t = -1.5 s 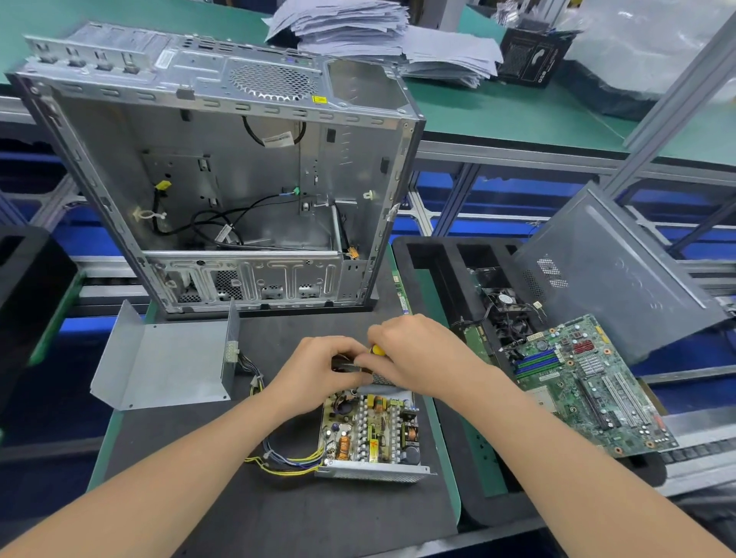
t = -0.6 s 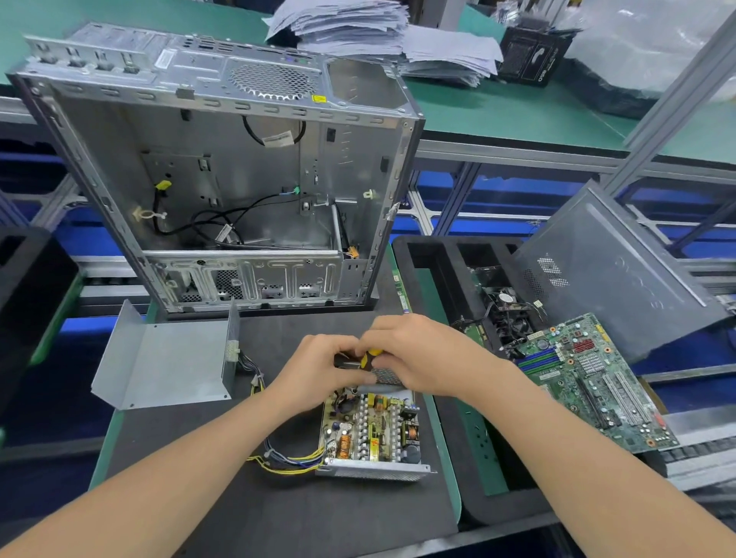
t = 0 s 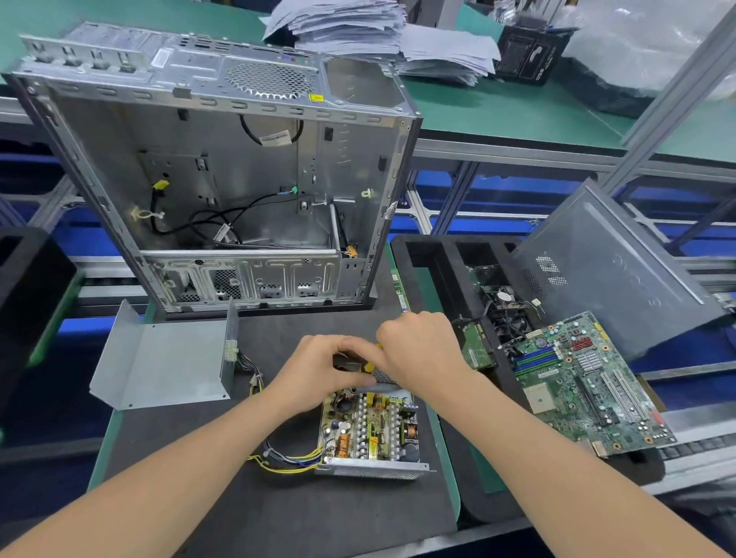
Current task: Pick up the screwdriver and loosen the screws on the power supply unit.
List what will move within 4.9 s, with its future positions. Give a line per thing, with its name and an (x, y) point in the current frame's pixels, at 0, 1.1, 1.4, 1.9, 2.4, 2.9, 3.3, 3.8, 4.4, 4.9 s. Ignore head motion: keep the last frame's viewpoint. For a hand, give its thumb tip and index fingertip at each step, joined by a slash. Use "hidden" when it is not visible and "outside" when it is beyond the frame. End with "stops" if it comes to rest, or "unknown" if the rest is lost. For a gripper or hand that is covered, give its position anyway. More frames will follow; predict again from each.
yellow and black screwdriver: (370, 366) (367, 363) (373, 350) (372, 350) (370, 354) (370, 353) (371, 349) (371, 354) stops
right hand: (346, 338)/(401, 352) (340, 340)/(400, 352) (362, 356)/(366, 347) (347, 353)/(387, 344) (348, 339)/(383, 346) (364, 356)/(369, 346) (347, 336)/(391, 348) (365, 359)/(362, 345) (347, 338)/(398, 352) (371, 361)/(366, 347)

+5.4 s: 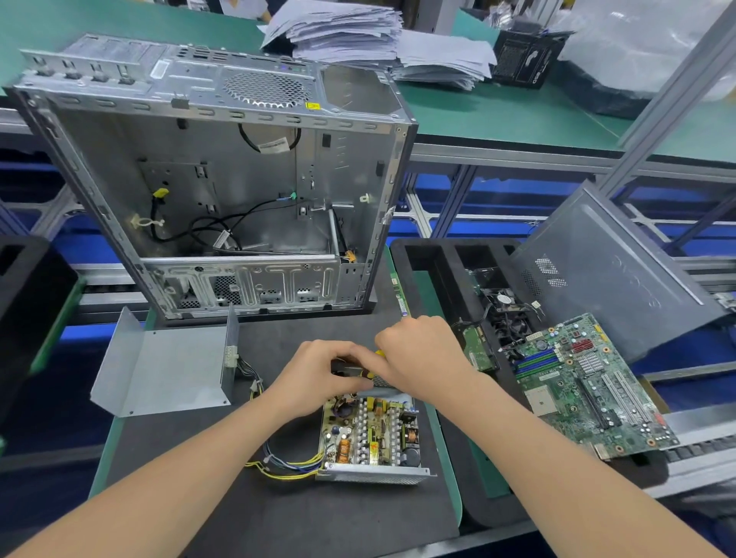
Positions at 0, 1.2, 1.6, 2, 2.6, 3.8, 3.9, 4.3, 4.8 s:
left hand: (369, 383)/(377, 371) (332, 399)/(354, 374) (331, 400)/(356, 373) (339, 398)/(358, 370) (369, 382)/(373, 369) stops
right hand: (350, 345)/(401, 358) (360, 354)/(398, 357) (358, 352)/(400, 358) (354, 357)/(381, 351) (341, 351)/(377, 354) (371, 361)/(361, 355) (367, 360)/(363, 355) (345, 341)/(392, 352) (371, 366)/(371, 352)

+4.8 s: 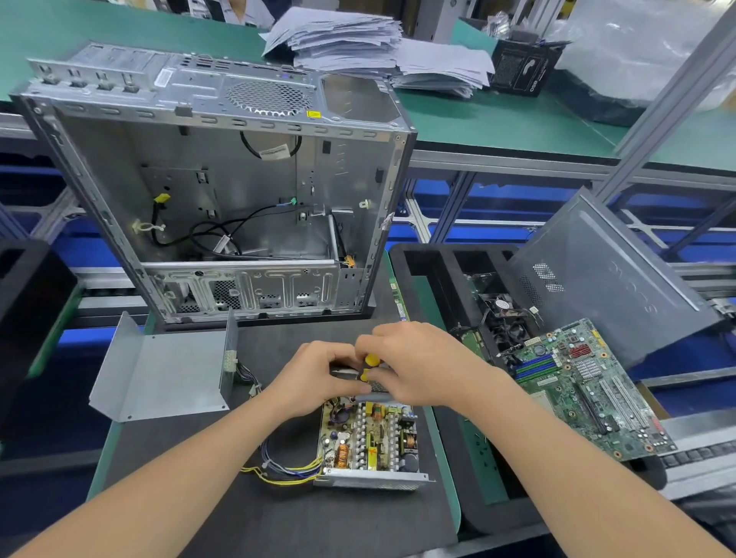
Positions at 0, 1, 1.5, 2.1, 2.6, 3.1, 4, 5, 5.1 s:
yellow and black screwdriver: (369, 366) (368, 367) (365, 374) (368, 364) (367, 373) (370, 366) (389, 356) (390, 366) (388, 366)
left hand: (370, 388)/(372, 373) (371, 387)/(369, 372) (371, 390)/(377, 370) (368, 389)/(372, 371) (368, 389)/(375, 371) (356, 389)/(372, 370) (356, 403)/(320, 389) (340, 397)/(338, 404) (339, 397)/(338, 405)
right hand: (369, 371)/(369, 357) (378, 370)/(364, 365) (342, 351)/(396, 359) (358, 366)/(381, 352) (346, 357)/(397, 360) (356, 370)/(380, 359) (376, 338)/(410, 345) (379, 349)/(412, 356) (378, 350)/(410, 358)

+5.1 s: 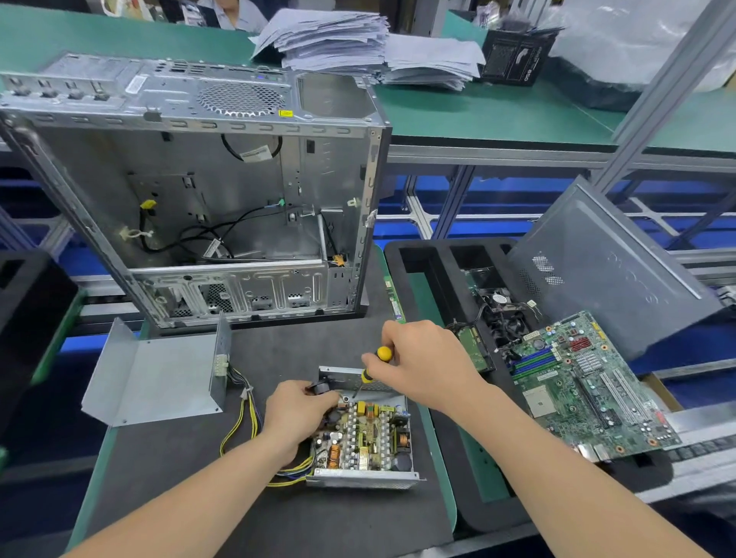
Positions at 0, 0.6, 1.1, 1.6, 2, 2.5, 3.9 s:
yellow and black screwdriver: (376, 365) (372, 363) (364, 368) (362, 365) (359, 368) (361, 367) (346, 371)
left hand: (332, 397)/(331, 405) (334, 395)/(322, 400) (333, 402)/(317, 397) (332, 402)/(317, 396) (332, 403)/(317, 397) (331, 404)/(318, 397) (341, 394)/(319, 378)
right hand: (365, 349)/(398, 355) (367, 358)/(381, 355) (360, 361)/(367, 356) (360, 359)/(368, 355) (355, 361)/(366, 358) (359, 363)/(363, 356) (353, 358)/(343, 359)

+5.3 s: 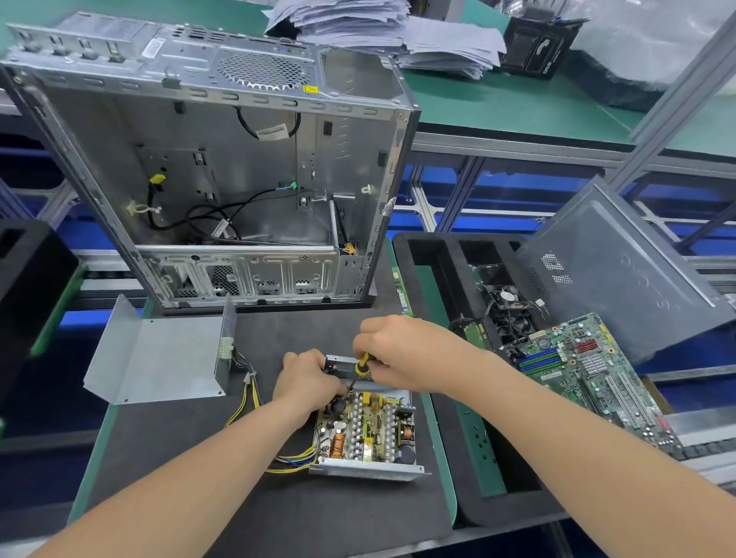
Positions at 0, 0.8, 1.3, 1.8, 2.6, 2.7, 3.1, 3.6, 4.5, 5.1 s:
yellow and black screwdriver: (362, 366) (365, 369) (366, 371) (360, 386) hidden hidden hidden (369, 376) (362, 373) (353, 380)
right hand: (369, 352)/(359, 353) (355, 365)/(346, 354) (369, 375)/(363, 349) (369, 363)/(375, 367) (346, 360)/(348, 352) (350, 356)/(355, 350) (358, 358)/(341, 354) (374, 359)/(382, 368) (361, 367)/(361, 349) (350, 353)/(373, 359)

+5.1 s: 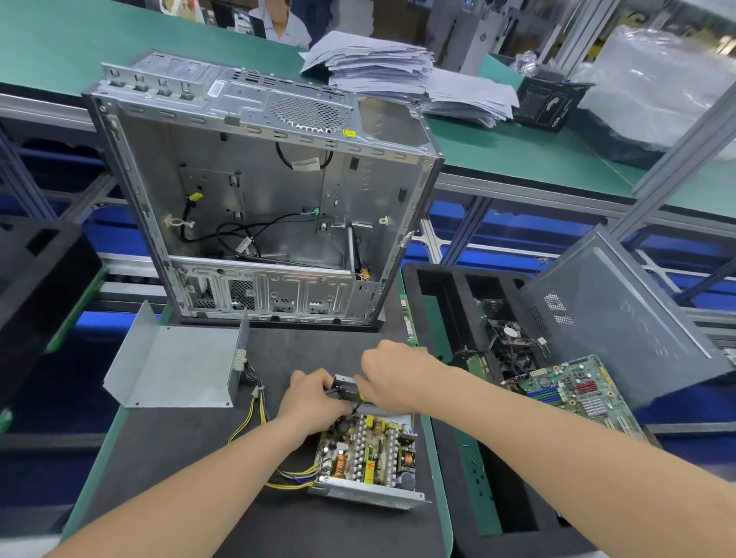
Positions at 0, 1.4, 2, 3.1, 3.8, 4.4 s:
yellow and black screwdriver: (361, 399) (403, 359) (392, 377) (392, 380) (404, 389) (433, 403)
open power supply unit: (368, 450) (370, 444) (371, 444) (370, 444) (364, 450) (364, 469)
left hand: (352, 407)/(333, 397) (350, 405)/(344, 420) (346, 392)/(339, 405) (354, 400)/(348, 417) (362, 403)/(347, 405) (377, 378)/(364, 406)
right hand: (360, 373)/(381, 380) (379, 340)/(410, 346) (379, 387)/(375, 383) (382, 391)/(375, 383) (393, 411)/(387, 391) (425, 422)/(399, 416)

